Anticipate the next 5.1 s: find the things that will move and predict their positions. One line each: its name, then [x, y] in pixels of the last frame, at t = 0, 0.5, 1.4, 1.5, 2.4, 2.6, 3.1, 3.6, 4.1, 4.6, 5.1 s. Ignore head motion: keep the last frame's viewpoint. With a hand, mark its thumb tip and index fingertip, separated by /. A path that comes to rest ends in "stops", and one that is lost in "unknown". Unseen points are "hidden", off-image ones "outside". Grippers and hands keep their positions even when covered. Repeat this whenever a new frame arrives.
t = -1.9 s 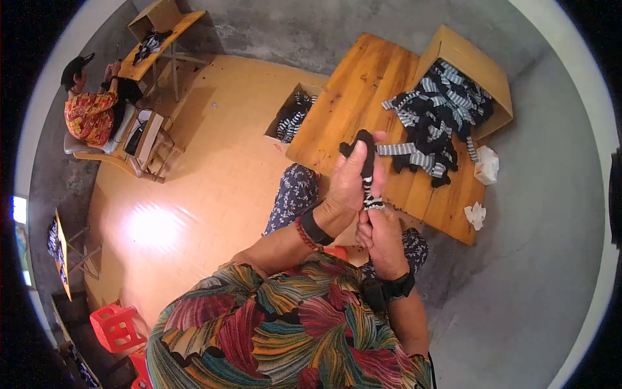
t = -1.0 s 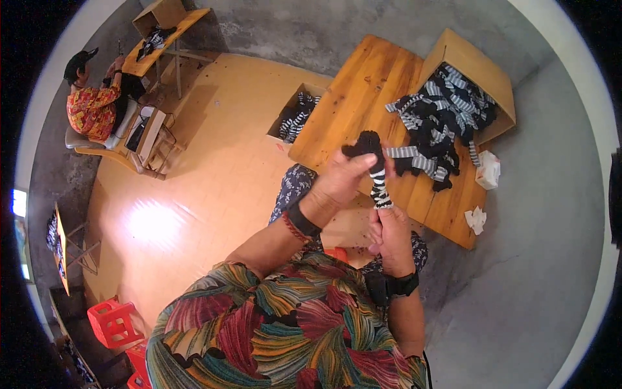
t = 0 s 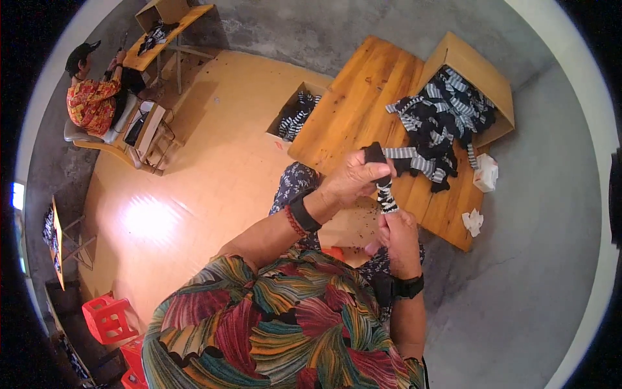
black-and-white striped fabric piece with black end: [383, 183] [376, 183] [371, 177] [371, 177] [372, 178] [370, 178] stops
left hand: [387, 166]/[389, 171] [369, 154]/[378, 163] [374, 140]/[378, 155] [370, 133]/[376, 151] [366, 147]/[378, 163] [360, 148]/[371, 161] [368, 131]/[375, 147] [362, 144]/[368, 159] [366, 145]/[372, 156] [361, 138]/[366, 144] [375, 155]/[376, 159]
right hand: [387, 209]/[383, 225] [387, 218]/[384, 229] [378, 211]/[372, 220] [377, 212]/[372, 220] [372, 206]/[365, 214] [373, 205]/[366, 216] [373, 212]/[366, 221] [368, 204]/[362, 214] [364, 205]/[355, 216] [377, 210]/[372, 220] [365, 203]/[357, 214]

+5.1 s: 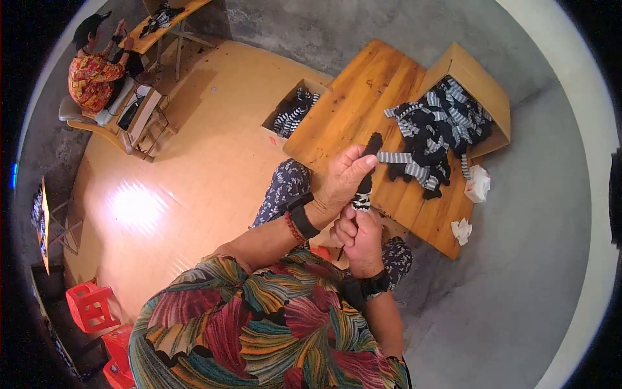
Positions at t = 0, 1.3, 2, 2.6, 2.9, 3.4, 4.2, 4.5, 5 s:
black-and-white striped fabric piece with black end: [364, 185] [364, 182] [357, 182] [358, 182] [375, 184] [381, 184] [373, 183] [369, 185] [365, 187]
left hand: [374, 159]/[374, 163] [364, 134]/[373, 144] [360, 145]/[361, 153] [364, 149]/[365, 157] [363, 176]/[369, 167] [360, 184]/[366, 172] [374, 165]/[373, 170] [370, 147]/[376, 152] [370, 143]/[373, 158]
right hand: [359, 206]/[351, 216] [368, 208]/[360, 221] [358, 204]/[352, 213] [362, 206]/[353, 217] [380, 213]/[370, 224] [377, 217]/[369, 225] [369, 209]/[361, 220] [369, 217]/[362, 225] [356, 213]/[347, 222]

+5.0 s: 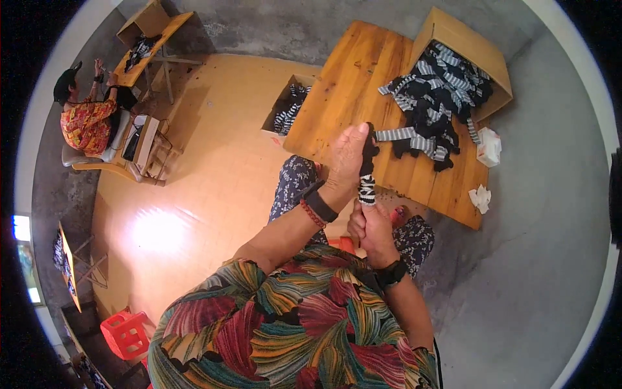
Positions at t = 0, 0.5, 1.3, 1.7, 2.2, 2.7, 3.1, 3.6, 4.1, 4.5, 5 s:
black-and-white striped fabric piece with black end: [367, 170] [371, 159] [362, 151] [363, 182] [329, 185] [282, 87] hidden hidden hidden hidden hidden
thin dark stick with yellow band: hidden hidden [423, 181] [390, 181] [354, 191] [379, 185] [411, 181] [421, 182] [404, 193] [388, 193] [366, 194]
grey-and-white striped fabric piece with black end: [388, 135] [388, 135] [388, 135] [388, 135] [388, 135] [388, 135] [388, 135] [374, 158] [391, 183] [374, 198] [364, 200]
left hand: [362, 125]/[369, 139] [361, 131]/[368, 130] [356, 126]/[357, 126] [367, 140]/[367, 142] [323, 151]/[324, 153] [284, 64]/[277, 64] [367, 135]/[368, 127] [357, 150]/[365, 147] [377, 159]/[378, 149] [372, 191]/[368, 192] [364, 186]/[362, 187]
right hand: [364, 198]/[356, 209] [380, 193]/[373, 204] [408, 194]/[407, 193] [369, 210]/[365, 206] [349, 212]/[346, 210] [373, 199]/[372, 200] [403, 197]/[402, 198] [409, 191]/[407, 192] [385, 202]/[383, 200] [377, 195]/[374, 193] [366, 205]/[371, 197]

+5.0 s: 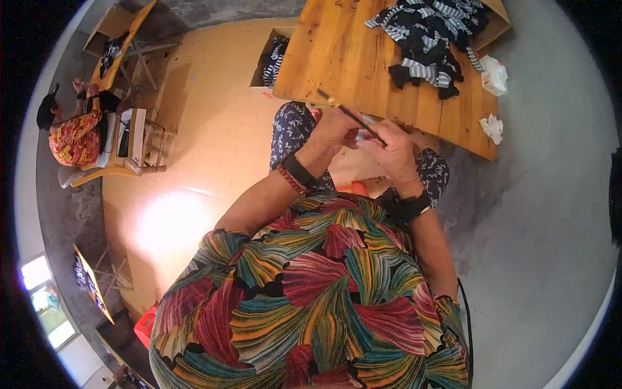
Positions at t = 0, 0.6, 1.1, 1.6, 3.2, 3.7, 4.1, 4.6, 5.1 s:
thin dark stick with yellow band: [364, 126] [392, 118] [393, 120] [389, 123] [376, 114] [371, 120] [364, 124] [349, 119] [356, 116]
grey-and-white striped fabric piece with black end: [363, 133] [373, 137] [369, 141] [374, 141] [349, 122] [368, 135] [361, 141] [349, 138] [354, 135]
left hand: [363, 120]/[360, 122] [369, 135]/[369, 126] [367, 131]/[368, 130] [373, 141]/[366, 141] [360, 135]/[362, 140] [359, 141]/[352, 139] [353, 144]/[362, 142] [340, 135]/[347, 134] [345, 135]/[348, 130]
right hand: [367, 139]/[371, 130] [379, 136]/[375, 138] [378, 138]/[375, 135] [381, 138]/[377, 138] [373, 134]/[371, 134] [367, 144]/[365, 146] [362, 145]/[359, 149] [356, 136]/[362, 138] [360, 131]/[365, 132]

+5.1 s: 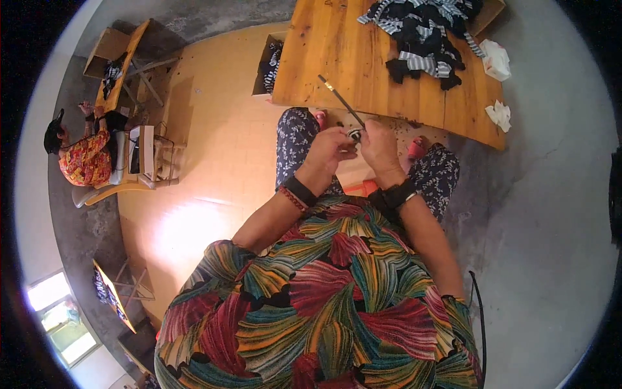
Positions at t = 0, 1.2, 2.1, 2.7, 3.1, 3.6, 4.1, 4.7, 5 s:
thin dark stick with yellow band: [356, 117] [358, 121] [358, 121] [362, 117] [381, 119] [375, 112] [368, 112] [383, 113] [384, 122]
grey-and-white striped fabric piece with black end: [355, 136] [356, 145] [349, 137] [354, 140] [360, 141] [364, 150] [359, 136] [360, 142] [358, 135]
left hand: [347, 137]/[350, 131] [350, 146]/[353, 130] [346, 140]/[353, 132] [351, 145]/[355, 135] [353, 144]/[360, 135] [356, 154]/[362, 150] [350, 135]/[354, 128] [351, 146]/[354, 134] [354, 141]/[356, 129]
right hand: [362, 132]/[367, 131] [363, 139]/[368, 141] [360, 141]/[364, 145] [367, 139]/[370, 141] [370, 134]/[368, 133] [370, 141]/[368, 134] [373, 134]/[370, 123] [368, 140]/[369, 127] [370, 129]/[372, 119]

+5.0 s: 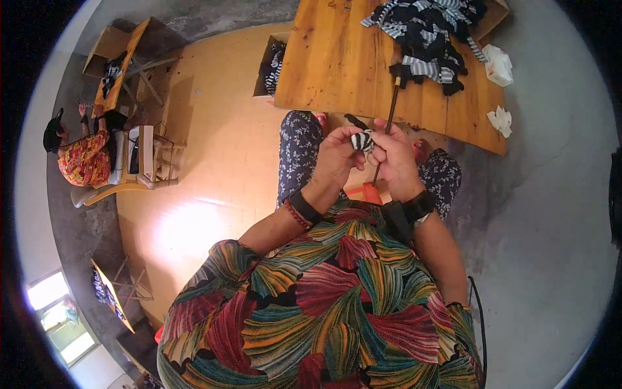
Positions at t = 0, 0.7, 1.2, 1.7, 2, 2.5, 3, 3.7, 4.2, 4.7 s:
thin dark stick with yellow band: [388, 127] [384, 117] [399, 124] [395, 121] [397, 120] [382, 145] [374, 144] [364, 147] [360, 138] [364, 137]
grey-and-white striped fabric piece with black end: [362, 140] [365, 131] [363, 129] [369, 143] [366, 137] [330, 106] [332, 111] [339, 112] [320, 102] [334, 113]
left hand: [358, 146]/[359, 134] [362, 129]/[363, 129] [355, 119]/[359, 124] [356, 123]/[368, 124] [367, 138]/[371, 128] [306, 96]/[320, 95] [311, 90]/[326, 102] [332, 102]/[340, 114] [275, 94]/[319, 79] [344, 91]/[343, 86]
right hand: [374, 134]/[375, 124] [369, 139]/[372, 118] [384, 143]/[385, 127] [378, 146]/[381, 124] [380, 142]/[383, 119] [394, 159]/[397, 165] [387, 156]/[391, 162] [371, 156]/[370, 168] [372, 151]/[372, 165] [374, 149]/[375, 163]

